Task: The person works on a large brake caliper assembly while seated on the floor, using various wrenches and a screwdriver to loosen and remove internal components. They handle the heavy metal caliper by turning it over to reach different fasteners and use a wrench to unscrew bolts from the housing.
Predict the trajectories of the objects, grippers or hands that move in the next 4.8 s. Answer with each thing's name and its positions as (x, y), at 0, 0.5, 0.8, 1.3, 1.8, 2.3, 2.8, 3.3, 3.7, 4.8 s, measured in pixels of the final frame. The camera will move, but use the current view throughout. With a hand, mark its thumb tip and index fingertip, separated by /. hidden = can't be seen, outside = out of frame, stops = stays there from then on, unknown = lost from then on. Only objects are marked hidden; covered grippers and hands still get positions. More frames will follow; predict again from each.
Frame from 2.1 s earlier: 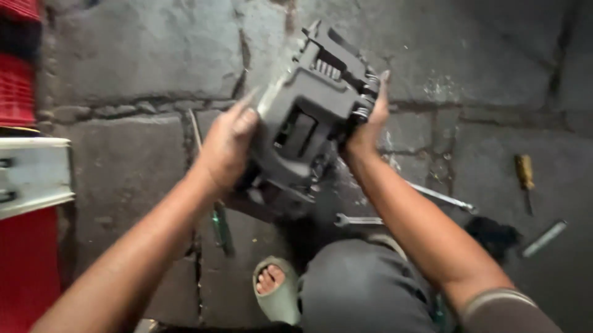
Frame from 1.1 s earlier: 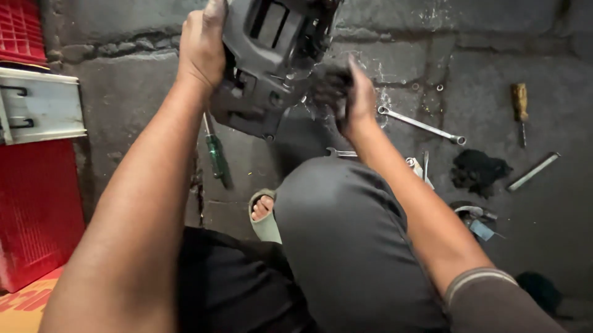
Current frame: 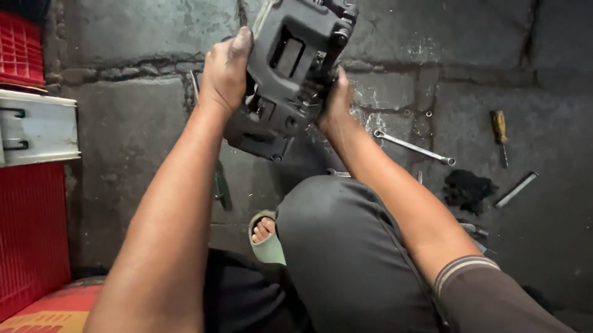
large dark gray brake caliper assembly: (287, 74) (294, 76) (290, 78) (286, 84) (319, 64) (324, 59) (315, 65) (320, 62) (331, 64) (297, 65)
left hand: (242, 30)/(246, 50) (245, 34)/(249, 57) (245, 37)/(249, 53) (251, 39)/(248, 56) (269, 43)/(259, 60) (310, 110)/(256, 45) (300, 132)/(247, 49) (305, 124)/(256, 47) (312, 122)/(277, 50) (246, 21)/(261, 58)
right hand: (338, 61)/(321, 74) (341, 60)/(325, 76) (354, 101)/(352, 116) (444, 253)/(448, 254) (439, 244)/(465, 221) (426, 237)/(452, 216) (417, 234)/(439, 218) (458, 229)/(475, 225) (450, 263)/(467, 261) (432, 228)/(444, 225)

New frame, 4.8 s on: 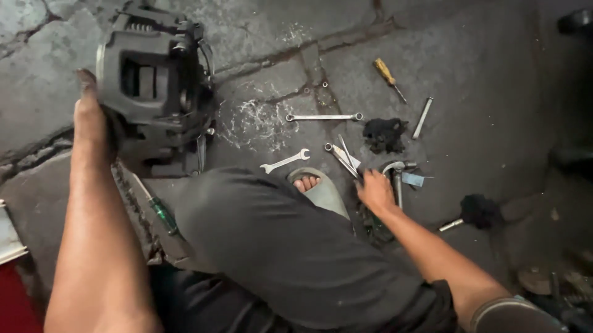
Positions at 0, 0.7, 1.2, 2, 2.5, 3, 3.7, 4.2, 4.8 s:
large dark gray brake caliper assembly: (156, 93) (166, 91) (169, 85) (159, 86) (156, 92) (158, 99) (158, 106) (156, 101) (161, 99)
long silver offset ring wrench: (324, 117) (316, 115) (379, 10) (164, 182) (167, 187) (158, 178) (73, 78) (184, 171) (180, 174)
left hand: (79, 72)/(120, 98) (117, 99)/(104, 73) (109, 75)/(109, 108) (162, 125)/(150, 121) (157, 123)/(152, 115) (154, 121)/(159, 123) (109, 103)/(136, 130) (158, 125)/(150, 128) (164, 122)/(151, 118)
right hand: (357, 182)/(365, 175) (324, 122)/(324, 116) (333, 55)/(332, 38) (147, 189)/(144, 163) (148, 187)/(150, 167) (137, 181)/(140, 164) (75, 112)/(91, 100) (179, 181)/(183, 168) (161, 172)/(173, 173)

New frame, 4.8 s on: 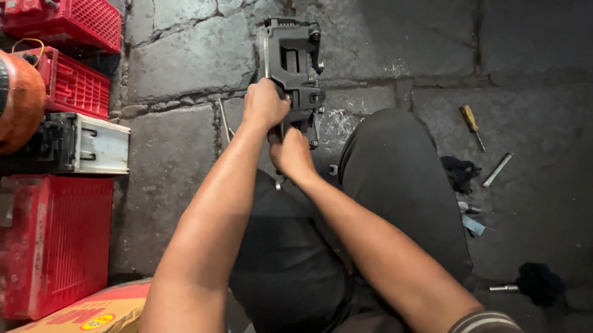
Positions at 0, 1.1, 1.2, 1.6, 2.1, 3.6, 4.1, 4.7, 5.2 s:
long silver offset ring wrench: (281, 143) (275, 120) (277, 119) (274, 124) (277, 140) (260, 140) (254, 132) (260, 133) (260, 136)
left hand: (286, 99)/(276, 94) (281, 98)/(277, 99) (281, 99)/(278, 99) (284, 98)/(273, 97) (282, 97)/(275, 95) (276, 109)/(273, 102) (271, 101)/(274, 94) (278, 103)/(279, 97) (278, 102)/(278, 94)
right hand: (275, 134)/(279, 140) (274, 114)/(277, 101) (272, 108)/(279, 101) (270, 128)/(277, 111) (272, 151)/(274, 128) (270, 163)/(271, 155) (440, 217)/(445, 216) (407, 208)/(419, 200) (354, 160)/(353, 158)

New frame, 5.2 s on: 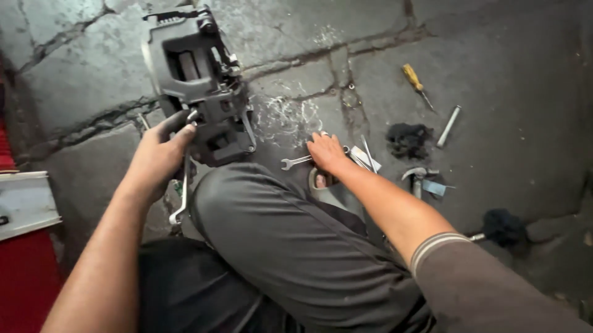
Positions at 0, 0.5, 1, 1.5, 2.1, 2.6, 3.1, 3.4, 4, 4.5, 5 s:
large dark gray brake caliper assembly: (199, 88) (199, 84) (201, 85) (218, 76) (213, 81) (212, 84) (196, 82) (202, 83) stops
long silver offset ring wrench: (185, 170) (187, 168) (196, 162) (217, 152) (227, 150) (211, 150) (200, 159) (196, 155) (186, 161) (168, 163) (172, 163)
silver double open-end wrench: (306, 159) (314, 154) (274, 179) (60, 209) (49, 211) (42, 212) (118, 170) (145, 147) (140, 134) (80, 185) (87, 186)
left hand: (194, 128)/(195, 113) (190, 125)/(192, 111) (197, 124)/(199, 112) (209, 115)/(208, 101) (216, 112)/(214, 113) (206, 113)/(211, 116) (191, 119)/(204, 117) (199, 161)/(204, 138) (196, 208)/(188, 177) (182, 193)/(182, 172) (174, 205)/(184, 186)
right hand: (314, 150)/(314, 148) (343, 156)/(337, 145) (332, 155)/(328, 143) (230, 119)/(229, 108) (210, 136)/(215, 127) (216, 153)/(213, 128) (209, 152)/(207, 127) (212, 153)/(214, 138) (213, 153)/(213, 131) (211, 163)/(208, 130) (211, 160)/(209, 129)

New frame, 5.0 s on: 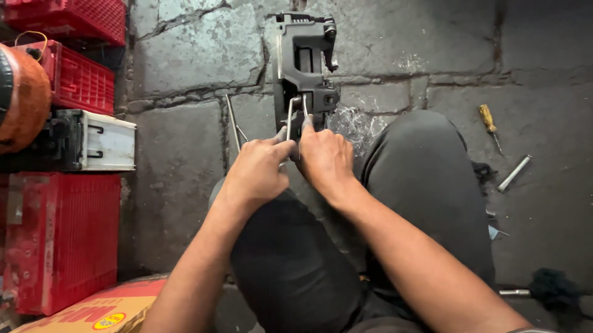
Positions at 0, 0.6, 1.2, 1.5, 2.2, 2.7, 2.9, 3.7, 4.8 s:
long silver offset ring wrench: (289, 131) (295, 131) (287, 68) (283, 51) (289, 93) (286, 57) (284, 42) hidden (289, 57)
left hand: (279, 168)/(292, 154) (285, 171)/(296, 162) (279, 38)/(280, 41) (281, 6)/(280, 7) (285, 73)/(288, 68) (276, 1)/(279, 2) outside/(277, 1) (286, 57)/(288, 54) outside/(280, 29)
right hand: (308, 141)/(313, 114) (307, 142)/(314, 115) (313, 141)/(316, 111) (312, 142)/(314, 113) (309, 140)/(311, 117) (310, 138)/(313, 114) (311, 138)/(311, 112) (304, 137)/(307, 130) (309, 137)/(312, 112)

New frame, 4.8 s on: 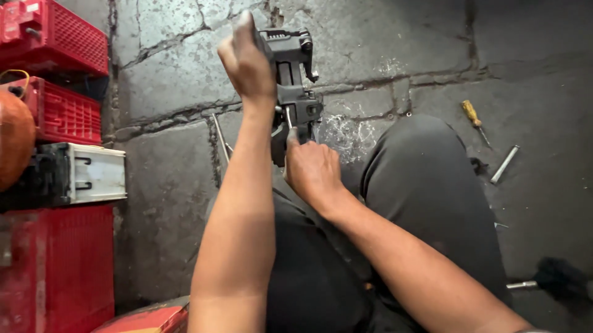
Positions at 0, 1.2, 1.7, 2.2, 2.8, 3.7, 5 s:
long silver offset ring wrench: (267, 79) (259, 102) (262, 72) (249, 46) (266, 92) (264, 102) (271, 155)
silver double open-end wrench: (290, 126) (287, 122) (285, 114) (287, 116) (288, 118) (290, 117) (288, 124)
left hand: (239, 18)/(254, 52) (250, 91)/(255, 108) (246, 33)/(253, 44) outside/(234, 19) (265, 79)/(270, 93) (275, 73)/(276, 92) (280, 124)/(267, 130)

